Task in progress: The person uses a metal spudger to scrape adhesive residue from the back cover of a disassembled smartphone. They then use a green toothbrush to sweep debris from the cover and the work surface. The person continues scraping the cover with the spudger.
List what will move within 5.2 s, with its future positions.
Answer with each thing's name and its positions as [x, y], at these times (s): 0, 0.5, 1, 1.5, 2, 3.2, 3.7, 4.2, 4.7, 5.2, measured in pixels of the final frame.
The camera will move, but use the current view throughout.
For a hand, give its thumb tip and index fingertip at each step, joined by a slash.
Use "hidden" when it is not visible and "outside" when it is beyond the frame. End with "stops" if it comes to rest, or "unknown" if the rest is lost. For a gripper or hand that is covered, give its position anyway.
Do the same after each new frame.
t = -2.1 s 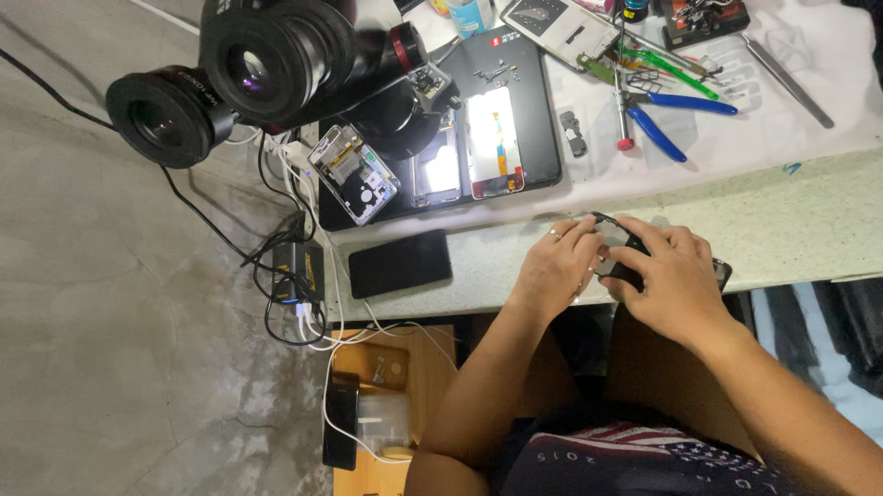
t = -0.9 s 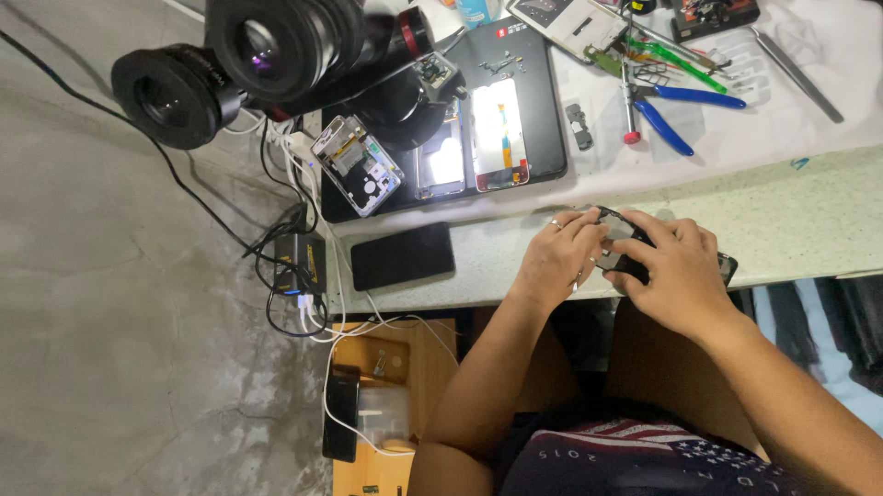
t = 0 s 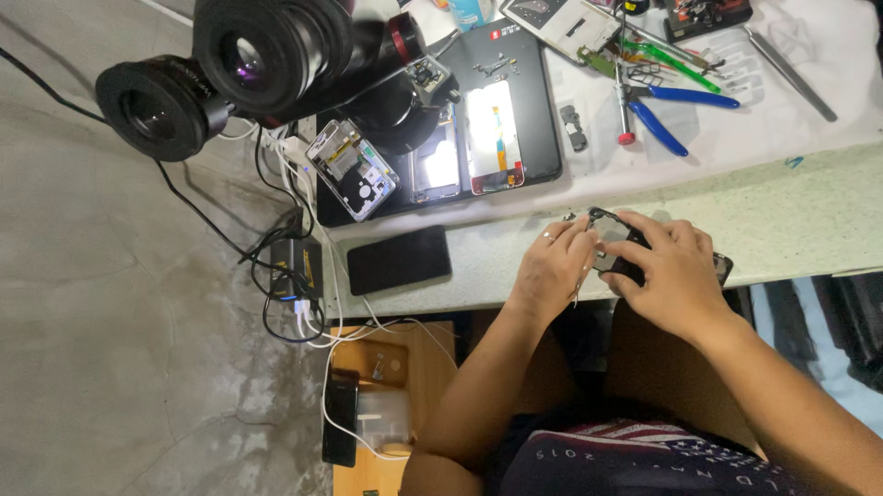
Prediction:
thin metal spudger: [578, 280] [577, 281] [580, 281] [566, 287] [573, 287] [555, 273] [540, 273] [593, 261] [601, 267] [633, 261]
left hand: [591, 249]/[590, 233] [591, 249]/[589, 236] [590, 253]/[589, 236] [577, 260]/[590, 237] [582, 255]/[593, 234] [577, 248]/[589, 232] [564, 257]/[561, 250] [591, 231]/[590, 225] [590, 236]/[590, 225] [609, 232]/[605, 222]
right hand: [609, 281]/[607, 253] [608, 282]/[603, 253] [609, 282]/[605, 252] [605, 282]/[602, 251] [607, 285]/[607, 255] [613, 287]/[604, 254] [624, 290]/[611, 256] [626, 292]/[612, 262] [625, 293]/[614, 263] [623, 294]/[625, 267]

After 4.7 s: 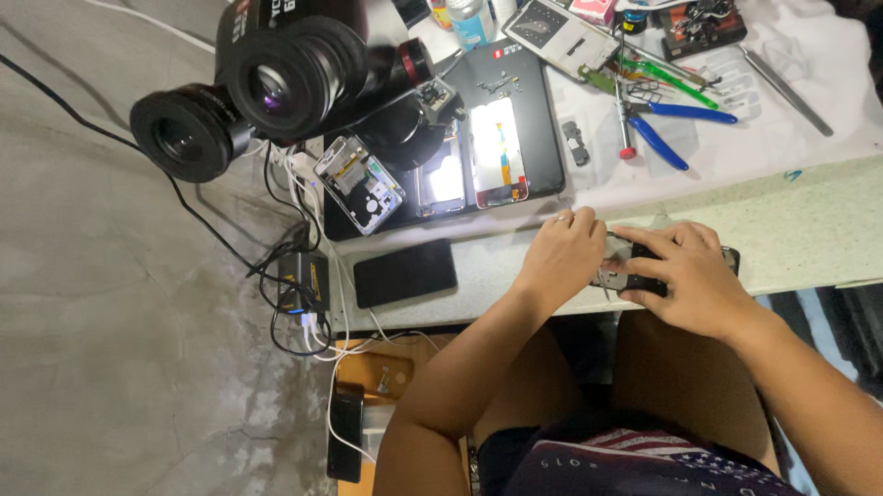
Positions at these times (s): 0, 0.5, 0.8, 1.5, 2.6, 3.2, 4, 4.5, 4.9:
black smartphone back cover: [662, 267] [661, 269] [660, 272] [654, 271] [640, 262] [641, 272] stops
thin metal spudger: [602, 277] [633, 271] [636, 279] [629, 277] [492, 286] [556, 335] [553, 329] [563, 320] [566, 314]
left hand: [590, 247]/[590, 236] [609, 243]/[605, 233] [613, 251]/[607, 242] [601, 249]/[592, 237] [507, 250]/[532, 251] [573, 305]/[580, 293] [568, 304]/[578, 288] [572, 297]/[572, 279] [573, 296]/[572, 274]
right hand: [626, 303]/[615, 273] [624, 304]/[625, 277] [619, 307]/[625, 281] [619, 304]/[619, 282] [599, 257]/[599, 240] [592, 252]/[586, 246] [587, 219]/[590, 214] [600, 297]/[594, 267] [601, 295]/[596, 268]

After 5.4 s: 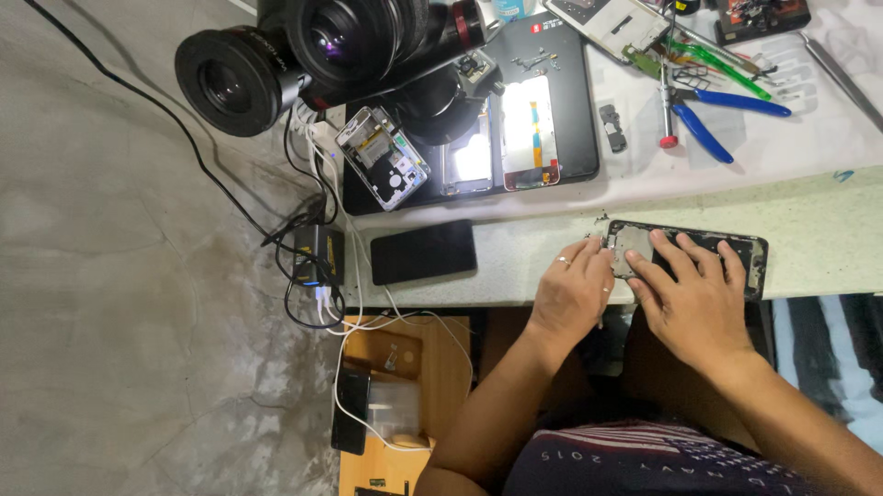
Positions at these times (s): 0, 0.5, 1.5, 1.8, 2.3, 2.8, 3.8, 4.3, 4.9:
black smartphone back cover: [686, 260] [685, 260] [685, 261] [687, 260] [685, 259] [690, 260] [691, 254] [694, 253] [700, 245]
thin metal spudger: [604, 289] [604, 304] [606, 292] [610, 295] [611, 292] [616, 290] [613, 290] [616, 269] [612, 305]
left hand: [607, 264]/[606, 250] [611, 285]/[612, 265] [612, 273]/[611, 255] [617, 278]/[615, 258] [622, 275]/[615, 257] [621, 266]/[619, 253] [623, 261]/[615, 254] [626, 251]/[620, 239] [622, 279]/[620, 267]
right hand: [634, 283]/[631, 256] [634, 283]/[631, 256] [635, 284]/[632, 257] [634, 284]/[631, 258] [636, 284]/[633, 257] [635, 282]/[633, 255] [638, 280]/[634, 253] [637, 277]/[636, 250] [656, 282]/[646, 256]

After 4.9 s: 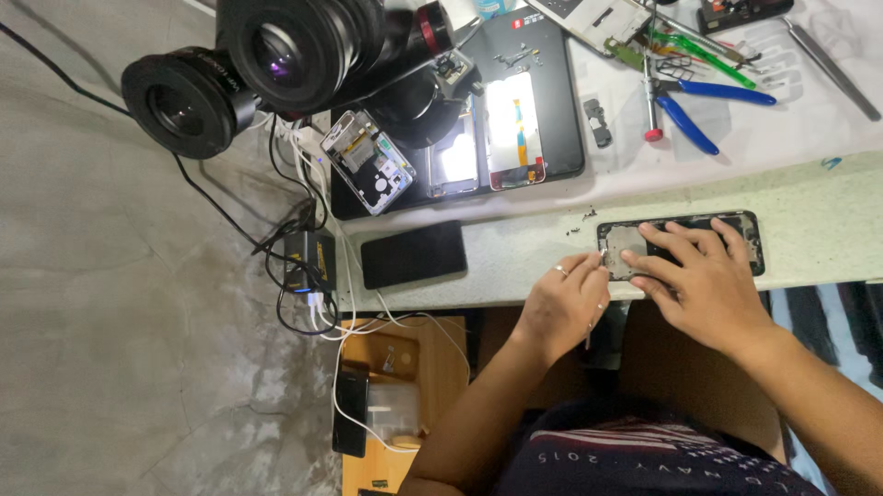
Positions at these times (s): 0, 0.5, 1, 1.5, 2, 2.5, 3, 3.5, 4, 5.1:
thin metal spudger: [595, 311] [612, 313] [623, 313] [622, 326] [617, 325] [616, 320] [610, 303] [556, 276] [573, 291] [595, 284]
left hand: [604, 285]/[600, 272] [609, 282]/[609, 268] [614, 281]/[612, 263] [616, 296]/[611, 286] [617, 293]/[608, 290] [619, 289]/[607, 285] [608, 275]/[604, 261] [581, 259]/[585, 252] [597, 271]/[602, 262] [626, 265]/[633, 249]
right hand: [638, 286]/[628, 260] [639, 285]/[627, 261] [639, 287]/[627, 262] [639, 285]/[627, 260] [637, 284]/[628, 261] [637, 284]/[627, 261] [637, 285]/[629, 263] [640, 288]/[629, 263] [645, 296]/[637, 272] [635, 285]/[644, 271]

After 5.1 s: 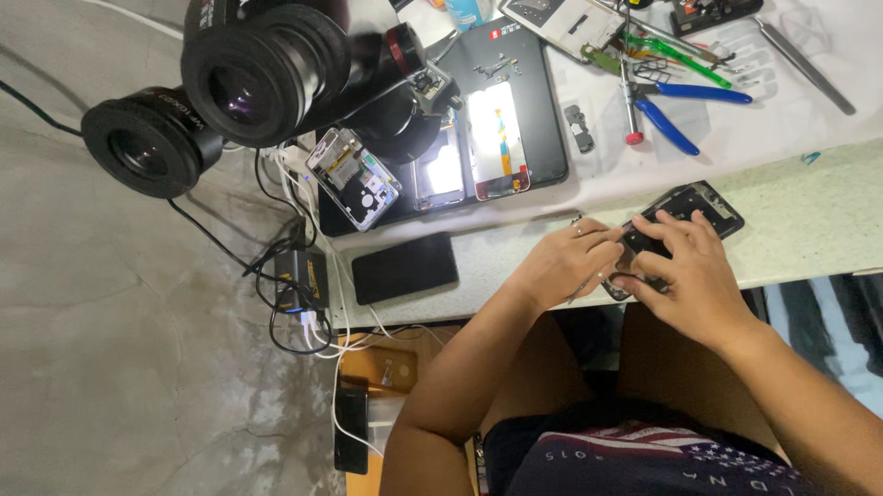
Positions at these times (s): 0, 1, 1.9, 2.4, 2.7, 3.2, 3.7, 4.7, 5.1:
black smartphone back cover: [669, 241] [665, 244] [664, 248] [657, 245] [659, 255] stops
thin metal spudger: [582, 287] [581, 279] [571, 290] [563, 316] [583, 320] [589, 323] [596, 319] [586, 313] [583, 313]
left hand: [612, 267]/[617, 251] [602, 270]/[606, 258] [589, 279]/[592, 267] [575, 297]/[577, 281] [589, 295]/[583, 274] [594, 295]/[586, 281] [593, 286]/[586, 273] [588, 284]/[586, 266] [585, 282]/[583, 268]
right hand: [622, 286]/[631, 272] [620, 289]/[627, 276] [615, 292]/[622, 276] [607, 284]/[605, 243] [597, 282]/[615, 243] [599, 280]/[618, 244] stops

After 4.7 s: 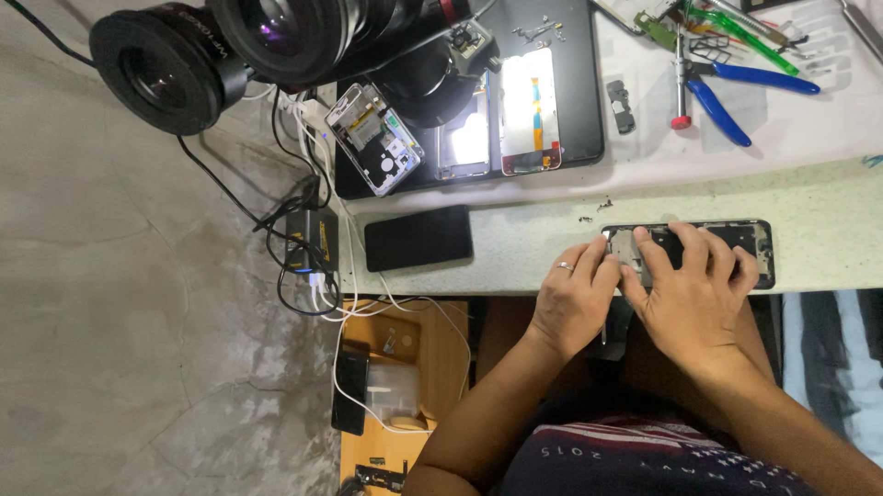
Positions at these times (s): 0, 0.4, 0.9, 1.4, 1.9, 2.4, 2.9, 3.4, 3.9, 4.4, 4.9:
black smartphone back cover: [687, 256] [688, 256] [690, 254] [695, 246] [689, 234] stops
thin metal spudger: [604, 303] [601, 303] [574, 285] [566, 285] [577, 301] [571, 304] [572, 297] [581, 287] [582, 283] [569, 307] [573, 300]
left hand: [609, 274]/[610, 256] [607, 272]/[607, 257] [594, 265]/[604, 252] [589, 266]/[601, 255] [599, 265]/[593, 263] [593, 271]/[593, 266] [592, 268]/[595, 260] [605, 265]/[610, 253] [605, 266]/[610, 252] [591, 282]/[596, 273] [590, 276]/[601, 264]

